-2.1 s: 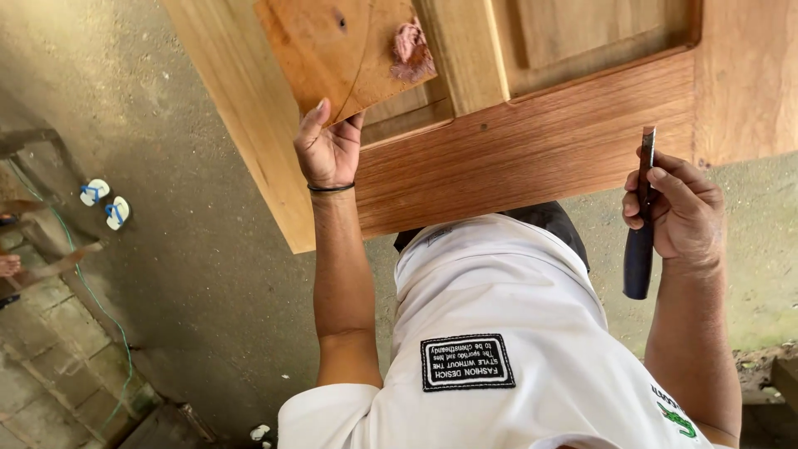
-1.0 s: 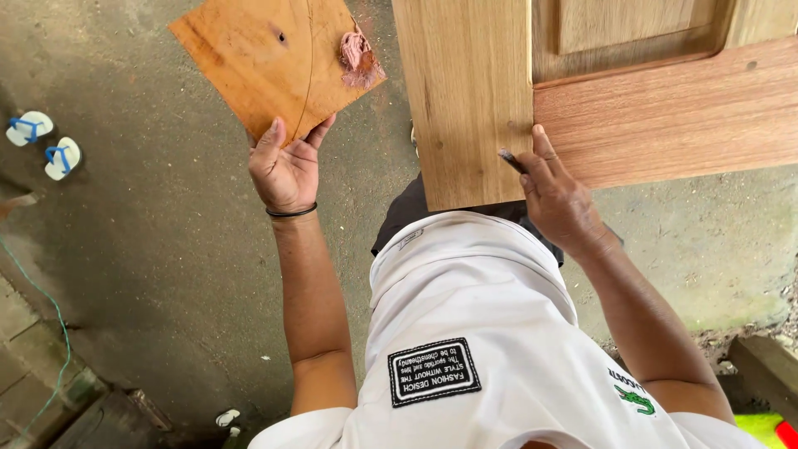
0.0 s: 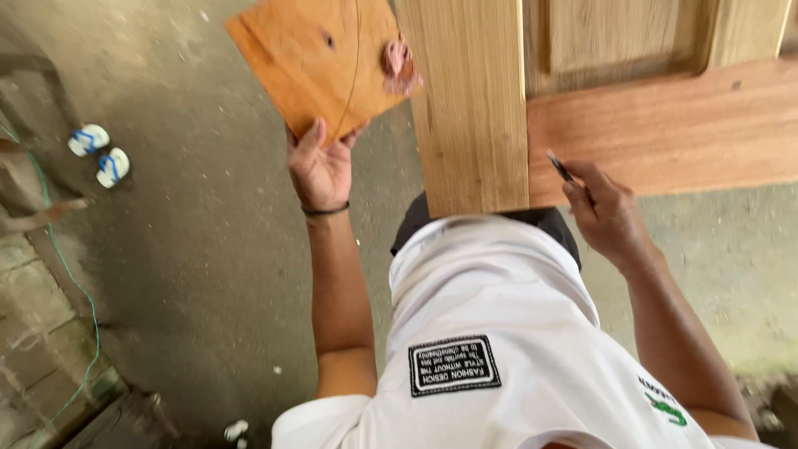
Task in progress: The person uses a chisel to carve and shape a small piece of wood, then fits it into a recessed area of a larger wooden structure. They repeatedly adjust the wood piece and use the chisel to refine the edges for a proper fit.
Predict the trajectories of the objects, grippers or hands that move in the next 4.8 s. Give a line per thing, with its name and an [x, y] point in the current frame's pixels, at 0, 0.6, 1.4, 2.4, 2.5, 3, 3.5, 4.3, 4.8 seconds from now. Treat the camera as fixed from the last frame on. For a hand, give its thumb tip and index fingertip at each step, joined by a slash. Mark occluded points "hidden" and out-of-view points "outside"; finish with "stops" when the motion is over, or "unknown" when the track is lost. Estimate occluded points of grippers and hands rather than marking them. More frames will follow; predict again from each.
square orange wooden board with pink putty: [327, 52] [296, 18] [304, 57] [299, 58] [296, 56] [285, 48] [279, 50] [276, 55] [274, 57]
chisel with dark blue handle: [586, 200] [489, 208] [508, 161] [512, 170] [505, 183] [458, 226] [438, 219] [455, 220] [453, 219]
left hand: [319, 118]/[299, 92] [258, 57]/[249, 31] [251, 90]/[256, 67] [250, 95]/[253, 74] [247, 93]/[250, 70] [234, 78]/[232, 52] [229, 79]/[225, 54] [227, 87]/[225, 63] [227, 91]/[222, 65]
right hand: [568, 185]/[560, 164] [474, 185]/[474, 170] [460, 155]/[449, 143] [463, 156]/[454, 151] [462, 162]/[455, 157] [440, 177]/[442, 177] [427, 169]/[434, 165] [436, 171]/[436, 174] [434, 173]/[434, 178]

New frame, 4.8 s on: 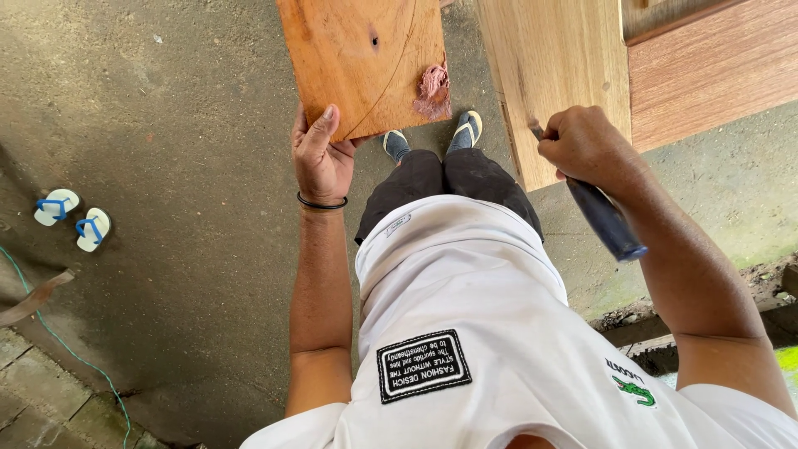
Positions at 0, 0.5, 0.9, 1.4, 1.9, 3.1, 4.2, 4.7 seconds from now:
square orange wooden board with pink putty: [365, 55] [433, 44] outside outside stops
chisel with dark blue handle: [582, 188] [625, 198] [628, 228] [639, 235] [676, 215] [687, 132] [663, 162] [665, 160]
left hand: [331, 106]/[319, 77] [374, 72]/[383, 59] outside [546, 212]/[571, 171] [587, 163]/[601, 102] [536, 148]/[536, 122] [504, 148]/[503, 123] [502, 148]/[501, 124]
right hand: [549, 144]/[545, 151] [623, 149]/[614, 163] [635, 187]/[627, 191] [645, 197]/[638, 198] [681, 173]/[667, 182] [637, 101]/[620, 94] [627, 115]/[618, 113] [630, 112]/[621, 117]

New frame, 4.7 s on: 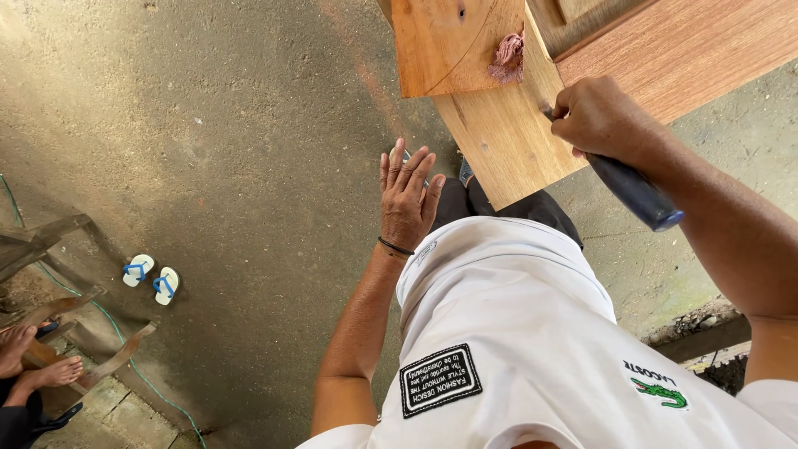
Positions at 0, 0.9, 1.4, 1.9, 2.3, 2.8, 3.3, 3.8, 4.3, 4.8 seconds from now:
square orange wooden board with pink putty: [459, 32] [459, 32] [459, 32] [459, 32] [431, 34] outside outside outside outside hidden
chisel with dark blue handle: [606, 163] [648, 207] [679, 211] [636, 195] [512, 152] [390, 59] outside outside outside outside
left hand: [440, 179]/[435, 158] [584, 164]/[564, 98] [601, 189]/[597, 135] [404, 55]/[366, 31] [384, 67]/[388, 66] outside outside outside outside unknown
right hand: [560, 124]/[556, 129] [609, 153]/[606, 136] [651, 156]/[648, 141] [620, 131]/[617, 125] [508, 78]/[508, 69] outside outside outside outside outside

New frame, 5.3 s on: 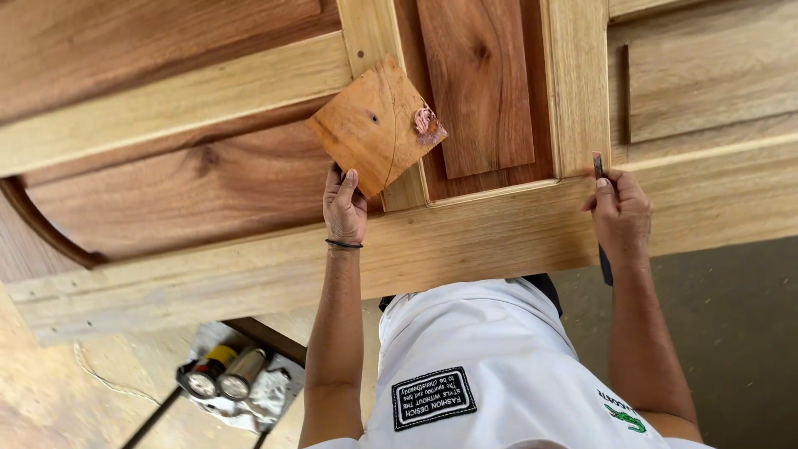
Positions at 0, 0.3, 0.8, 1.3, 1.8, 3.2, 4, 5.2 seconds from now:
square orange wooden board with pink putty: [377, 126] [380, 120] [378, 120] [381, 123] [383, 142] [304, 153] [284, 151] [277, 158]
chisel with dark blue handle: [603, 218] [614, 219] [583, 211] [581, 215] [563, 225] [469, 243] [329, 268] [325, 224]
left hand: [352, 168]/[345, 151] [353, 167]/[346, 149] [350, 169]/[342, 152] [354, 171]/[347, 153] [357, 174]/[348, 152] [290, 187]/[282, 181] [262, 191]/[265, 181] [259, 192]/[247, 171]
right hand: [604, 177]/[592, 173] [621, 182]/[609, 176] [577, 199]/[582, 180] [576, 208]/[568, 193] [557, 211]/[551, 205] [458, 218]/[454, 207] [309, 232]/[306, 220] [302, 184]/[301, 172]

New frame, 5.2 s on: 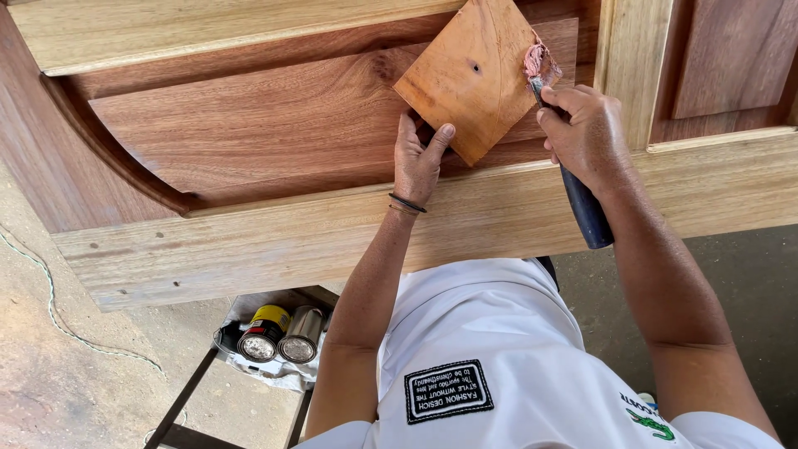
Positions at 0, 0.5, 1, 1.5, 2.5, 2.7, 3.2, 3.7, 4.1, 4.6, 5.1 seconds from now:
square orange wooden board with pink putty: [476, 77] [486, 74] [489, 66] stops
chisel with dark blue handle: [567, 165] [624, 163] [648, 235] [659, 223] [659, 202] [653, 224] [656, 230] [673, 221] [657, 226] [673, 217] [675, 194]
left hand: [449, 122]/[426, 94] [455, 124]/[437, 105] [389, 34]/[379, 47] [378, 25]/[373, 44] [377, 23]/[374, 44] [376, 21]/[374, 42] [371, 22]/[370, 47] [374, 21]/[372, 44] [379, 19]/[376, 41] stops
right hand: [541, 112]/[537, 96] [556, 139]/[546, 138] [650, 189]/[650, 174] [658, 177]/[656, 168] [649, 173]/[648, 160] [645, 173]/[643, 167] [646, 175]/[639, 174] [664, 166]/[655, 163] [650, 168]/[643, 167] [660, 178]/[661, 166] [659, 172]/[661, 158]

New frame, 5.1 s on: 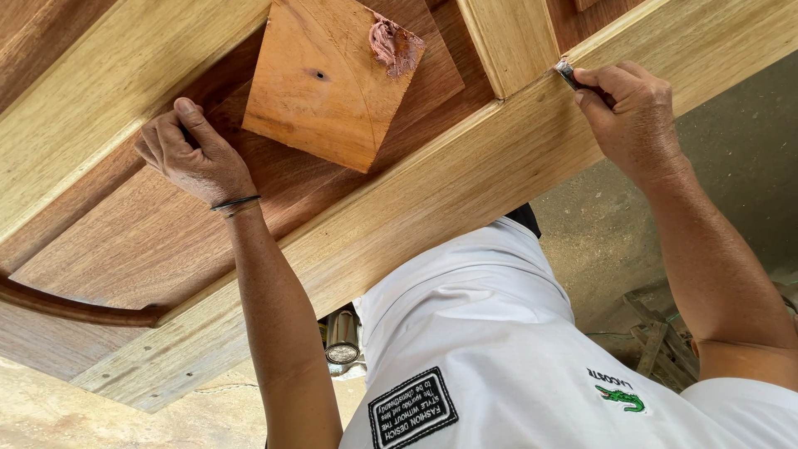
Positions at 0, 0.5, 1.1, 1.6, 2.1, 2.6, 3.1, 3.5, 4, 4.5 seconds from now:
square orange wooden board with pink putty: [330, 77] [330, 77] [330, 77] [330, 77] [330, 77] [330, 77] [330, 77] [330, 77] [330, 77] [359, 83]
chisel with dark blue handle: [605, 112] [647, 122] [648, 121] [676, 128] [641, 133] [638, 135] [618, 136] [605, 116] [588, 141] [484, 159]
left hand: [178, 103]/[198, 114] [176, 106]/[196, 116] [173, 105]/[195, 117] [172, 106]/[195, 119] [172, 105]/[194, 117] [171, 106]/[194, 118] [176, 104]/[197, 114] [177, 105]/[196, 115] [191, 98]/[192, 99] [376, 116]/[269, 58]
right hand: [579, 92]/[576, 75] [585, 89]/[579, 75] [585, 84]/[577, 70] [586, 91]/[583, 80] [579, 88]/[572, 75] [574, 90]/[570, 77] [596, 87]/[582, 84] [587, 88]/[576, 76] [568, 91]/[558, 80] [455, 113]/[441, 99]

